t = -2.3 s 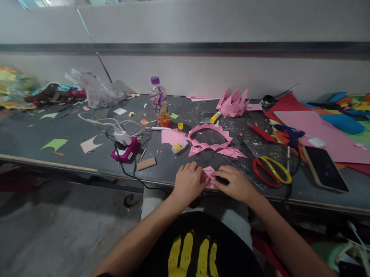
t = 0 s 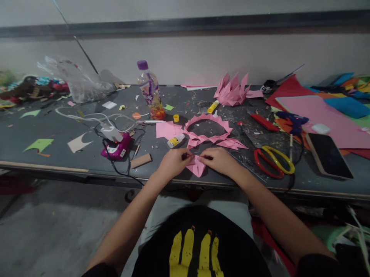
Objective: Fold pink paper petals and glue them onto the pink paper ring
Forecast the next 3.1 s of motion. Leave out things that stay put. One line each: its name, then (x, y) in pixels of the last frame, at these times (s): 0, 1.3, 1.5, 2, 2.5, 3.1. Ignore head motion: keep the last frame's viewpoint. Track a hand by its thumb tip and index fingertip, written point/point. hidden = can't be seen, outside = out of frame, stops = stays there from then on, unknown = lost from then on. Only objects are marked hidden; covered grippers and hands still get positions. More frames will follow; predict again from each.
left hand: (191, 157)/(193, 159) (189, 164)/(192, 164) (189, 164)/(192, 165) (188, 165)/(191, 167) (185, 168)/(189, 166) (185, 169)/(189, 169)
right hand: (200, 158)/(199, 161) (200, 161)/(193, 159) (200, 161)/(193, 159) (200, 162)/(193, 159) (200, 164)/(191, 160) (200, 160)/(193, 156)

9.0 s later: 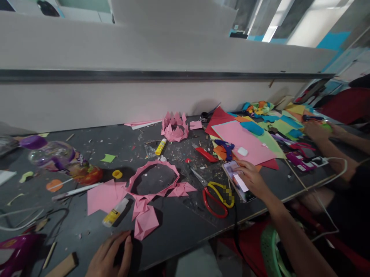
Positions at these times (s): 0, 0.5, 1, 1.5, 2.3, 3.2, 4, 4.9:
folded pink paper petal: (146, 222) (146, 222) (146, 222) (146, 222) (146, 222) (153, 218) (151, 215) (149, 213)
left hand: (130, 245)/(130, 235) (132, 244)/(131, 234) (132, 244)/(130, 234) (131, 243)/(130, 234) (133, 251)/(132, 235) (149, 236)/(152, 233) (149, 235)/(151, 231) (149, 234)/(150, 228)
right hand: (237, 173)/(231, 171) (249, 190)/(247, 176) (249, 192)/(245, 179) (250, 187)/(246, 178) (234, 176)/(230, 168) (163, 230)/(155, 228) (246, 168)/(241, 164) (244, 169)/(236, 164)

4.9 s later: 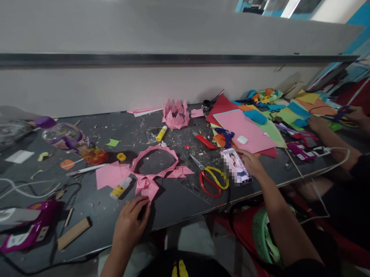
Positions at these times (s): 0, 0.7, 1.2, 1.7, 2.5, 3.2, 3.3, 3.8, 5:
right hand: (242, 156)/(234, 151) (238, 158)/(233, 150) (237, 156)/(233, 149) (233, 156)/(229, 148) (239, 156)/(235, 148) (241, 171)/(242, 156) (241, 171)/(242, 156) (242, 168)/(243, 155) (241, 171)/(242, 156)

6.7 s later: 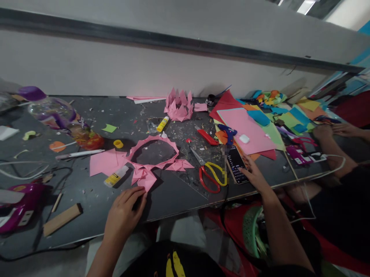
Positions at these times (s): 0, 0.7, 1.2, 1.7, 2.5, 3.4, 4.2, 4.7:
right hand: (239, 167)/(241, 154) (247, 174)/(242, 155) (246, 174)/(242, 156) (246, 174)/(242, 155) (240, 172)/(242, 155) (235, 162)/(235, 150) (235, 161)/(233, 150) (234, 161)/(232, 151)

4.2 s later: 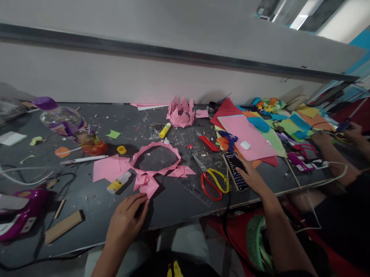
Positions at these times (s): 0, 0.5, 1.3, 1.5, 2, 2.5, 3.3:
right hand: (236, 167)/(234, 156) (236, 167)/(234, 157) (239, 167)/(236, 158) (239, 167)/(236, 158) (238, 166)/(236, 155) (237, 166)/(237, 154) (247, 164)/(243, 156)

